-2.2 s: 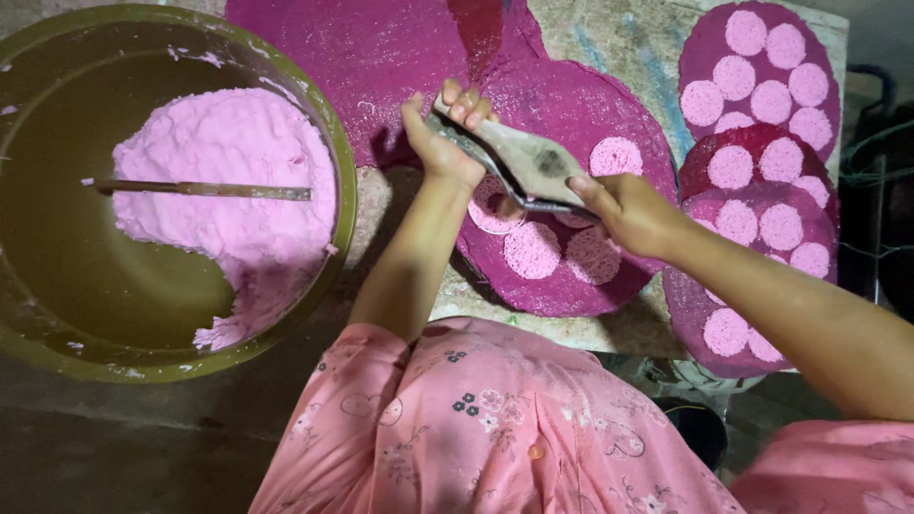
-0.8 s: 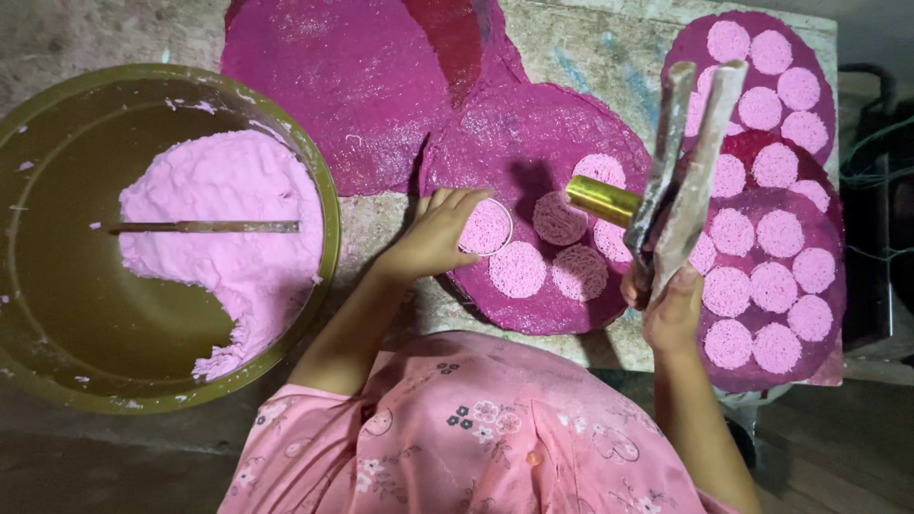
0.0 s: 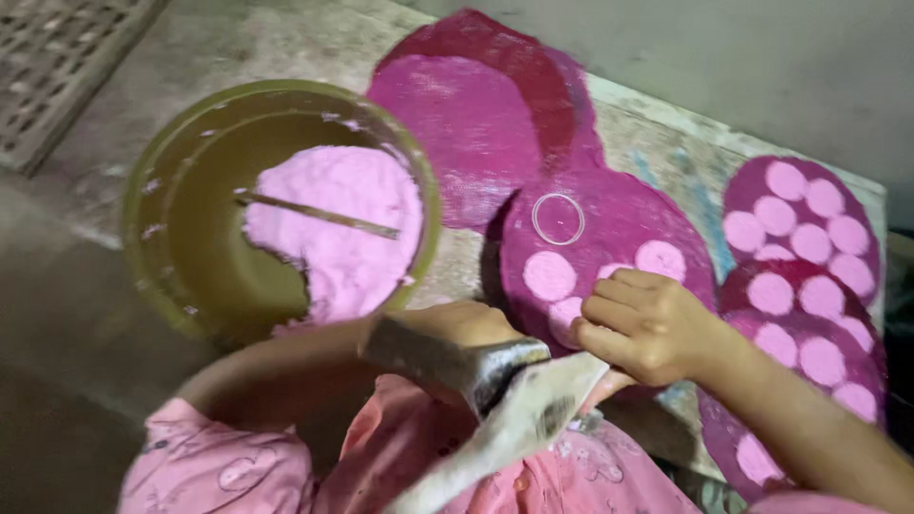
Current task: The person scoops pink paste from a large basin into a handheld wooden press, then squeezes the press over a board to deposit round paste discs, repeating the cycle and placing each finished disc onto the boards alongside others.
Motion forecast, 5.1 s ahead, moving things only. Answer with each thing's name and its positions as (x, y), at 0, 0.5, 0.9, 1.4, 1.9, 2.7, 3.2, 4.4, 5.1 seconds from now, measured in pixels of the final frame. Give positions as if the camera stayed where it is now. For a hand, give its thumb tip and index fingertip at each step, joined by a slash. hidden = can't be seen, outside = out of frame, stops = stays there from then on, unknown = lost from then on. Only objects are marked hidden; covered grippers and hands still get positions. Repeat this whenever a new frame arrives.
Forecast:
hinged hand press with brass nozzle: (514, 393) (329, 326) (281, 257) (197, 208) (199, 215) (167, 229) (167, 230) (251, 235) (250, 223)
long narrow spatula: (320, 214) (320, 214) (320, 214) (320, 214) (320, 214) (339, 247) (355, 287) (276, 233) (245, 229)
left hand: (508, 387)/(538, 336) (307, 340)/(322, 331) (286, 302)/(311, 298) (230, 224)/(208, 188) (254, 228)/(215, 187) (204, 229)/(160, 199) (203, 225)/(152, 197) (280, 250)/(259, 203) (278, 265)/(231, 181)
right hand: (579, 402)/(586, 336) (443, 359)/(454, 330) (339, 203)/(303, 171) (309, 205)/(294, 180) (250, 233)/(185, 210) (392, 252)/(361, 233) (397, 298)/(386, 290) (367, 244)/(354, 232) (297, 250)/(290, 234)

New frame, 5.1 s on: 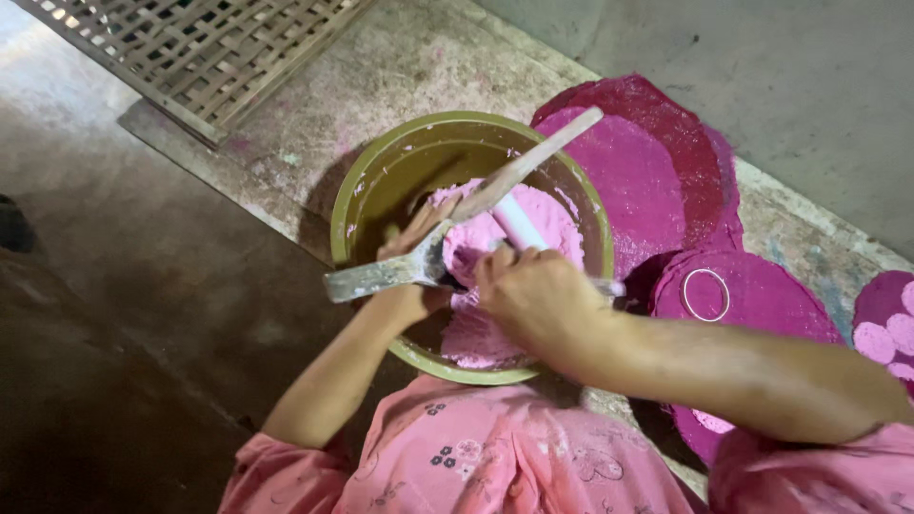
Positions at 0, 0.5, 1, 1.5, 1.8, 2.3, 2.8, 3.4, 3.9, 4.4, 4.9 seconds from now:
hinged hand press with brass nozzle: (450, 243) (411, 210) (414, 201) (395, 179) (435, 177) (658, 371) (751, 391) (884, 463) (860, 434) (808, 413) (791, 364)
long narrow spatula: (478, 254) (440, 225) (472, 255) (474, 262) (481, 238) stops
round magenta mat with paste discs: (750, 336) (750, 336) (750, 336) (750, 336) (750, 336) (750, 336) (750, 336) (713, 351) (741, 361) (783, 364) (783, 364)
left hand: (458, 286)/(450, 202) (427, 219)/(399, 176) (439, 214)/(406, 160) (411, 190)/(388, 158) (437, 232)/(449, 224) (629, 396)/(633, 356) (725, 398)/(729, 370) (648, 311)/(647, 293) (659, 375)/(676, 304) (717, 343)/(717, 282) (723, 254)/(743, 254)
right hand: (518, 283)/(512, 266) (504, 277)/(478, 231) (496, 283)/(478, 244) (502, 285)/(485, 260) (537, 250)/(532, 187) (727, 427)/(749, 375) (825, 507)/(749, 413) outside/(817, 477) (844, 512)/(804, 456) (859, 505)/(767, 452) (850, 402)/(784, 432)

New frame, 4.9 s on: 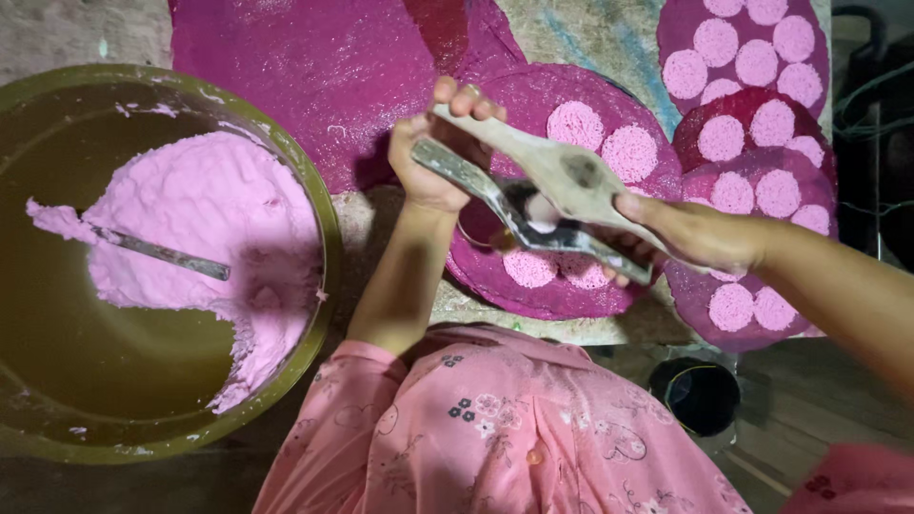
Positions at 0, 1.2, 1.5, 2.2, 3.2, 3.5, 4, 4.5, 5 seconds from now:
hinged hand press with brass nozzle: (557, 197) (521, 186) (517, 173) (634, 133) (609, 163) (571, 132) (563, 130) (539, 132) (564, 111)
left hand: (423, 114)/(442, 102) (399, 92)/(419, 96) (396, 72)/(418, 78) (488, 240)/(483, 155) (514, 69)/(564, 53) (418, 18)/(476, 49) (434, 30)/(468, 63) (414, 20)/(452, 55) (437, 2)/(476, 35)
right hand: (626, 204)/(598, 249) (564, 201)/(575, 250) (565, 191)/(571, 227) (698, 190)/(624, 194) (673, 203)/(628, 237) (620, 146)/(619, 201) (607, 140)/(626, 189) (581, 143)/(591, 185) (602, 129)/(609, 156)

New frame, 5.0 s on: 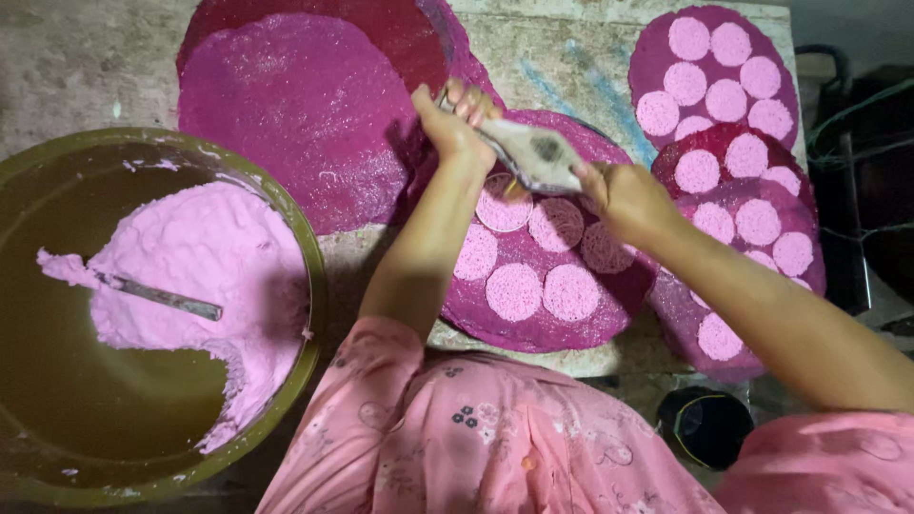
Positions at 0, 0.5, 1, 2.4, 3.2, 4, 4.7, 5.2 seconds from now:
hinged hand press with brass nozzle: (537, 154) (553, 144) (619, 149) (692, 197) (400, 465) (113, 326) (29, 380) (10, 384)
thin white ring mold: (503, 204) (503, 204) (502, 204) (502, 144) stops
long narrow spatula: (157, 296) (157, 296) (157, 296) (157, 296) (157, 296) (203, 320) (241, 339) (272, 421)
left hand: (414, 63)/(450, 90) (468, 107)/(496, 139) (503, 219)/(478, 143) (515, 179)/(491, 63) (394, 461)/(424, 431) (130, 384)/(151, 382) (77, 382)/(51, 368) (63, 379)/(26, 365)
right hand: (574, 169)/(585, 193) (596, 162)/(592, 187) (652, 189)/(616, 215) (709, 249)/(654, 254) (475, 498)/(488, 408) (152, 273)/(88, 251) (308, 351)/(272, 323) (321, 427)/(302, 403)

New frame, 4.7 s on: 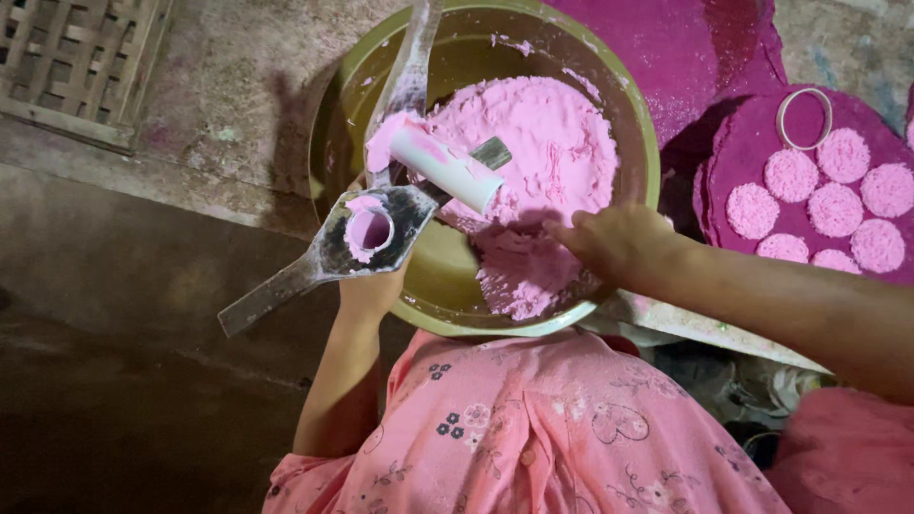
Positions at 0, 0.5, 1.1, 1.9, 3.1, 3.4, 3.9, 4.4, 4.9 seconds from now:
hinged hand press with brass nozzle: (383, 207) (382, 204) (482, 208) (432, 160) (485, 188) (495, 197) (480, 189) (431, 137) (425, 109)
long narrow spatula: (543, 228) (570, 309) (568, 199) (582, 172) (567, 180) (553, 189) (532, 204) (454, 117) (511, 182)
left hand: (414, 223)/(405, 202) (418, 214)/(402, 191) (503, 226)/(499, 180) (469, 187)/(468, 167) (482, 205)/(479, 131) (507, 229)/(514, 167) (486, 227)/(487, 147) (440, 150)/(408, 94) (435, 143)/(394, 64)
right hand: (590, 259)/(553, 225) (612, 327)/(577, 303) (626, 207)/(599, 194) (697, 228)/(672, 198) (735, 239)/(700, 181) (590, 244)/(571, 212) (616, 231)/(587, 202) (540, 204)/(523, 144) (532, 207)/(514, 162)

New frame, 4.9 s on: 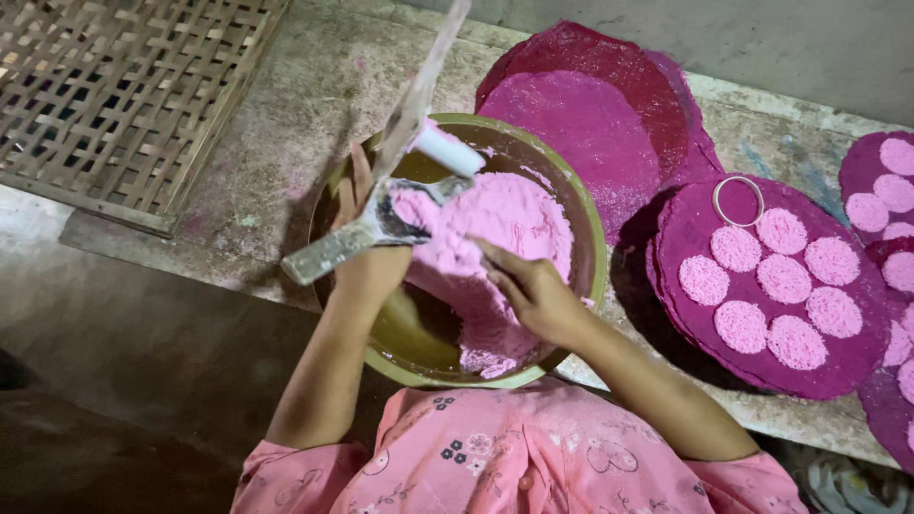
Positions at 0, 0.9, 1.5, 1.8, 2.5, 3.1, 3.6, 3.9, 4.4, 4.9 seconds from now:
hinged hand press with brass nozzle: (404, 197) (758, 328) (849, 319) outside (805, 294) (784, 262) (765, 256) (753, 246) (757, 254) (737, 242)
long narrow spatula: (478, 254) (462, 314) stops
round magenta mat with paste discs: (771, 283) (771, 283) (771, 283) (731, 284) (777, 291) stops
left hand: (413, 223)/(379, 165) (712, 351)/(690, 324) (807, 312)/(832, 277) (703, 196)/(685, 174) (683, 250)/(668, 213) (686, 189)/(704, 169) (668, 181)/(687, 173) (668, 151)/(689, 155) (663, 162)/(687, 167) (660, 148)/(695, 148)
right hand: (492, 274)/(477, 237) (876, 358)/(912, 279) (908, 422)/(814, 359) outside/(872, 361) (913, 358)/(786, 341) (853, 276)/(799, 320) (812, 273)/(810, 330) (793, 269)/(775, 305) (797, 269)/(788, 318) (788, 270)/(747, 275)

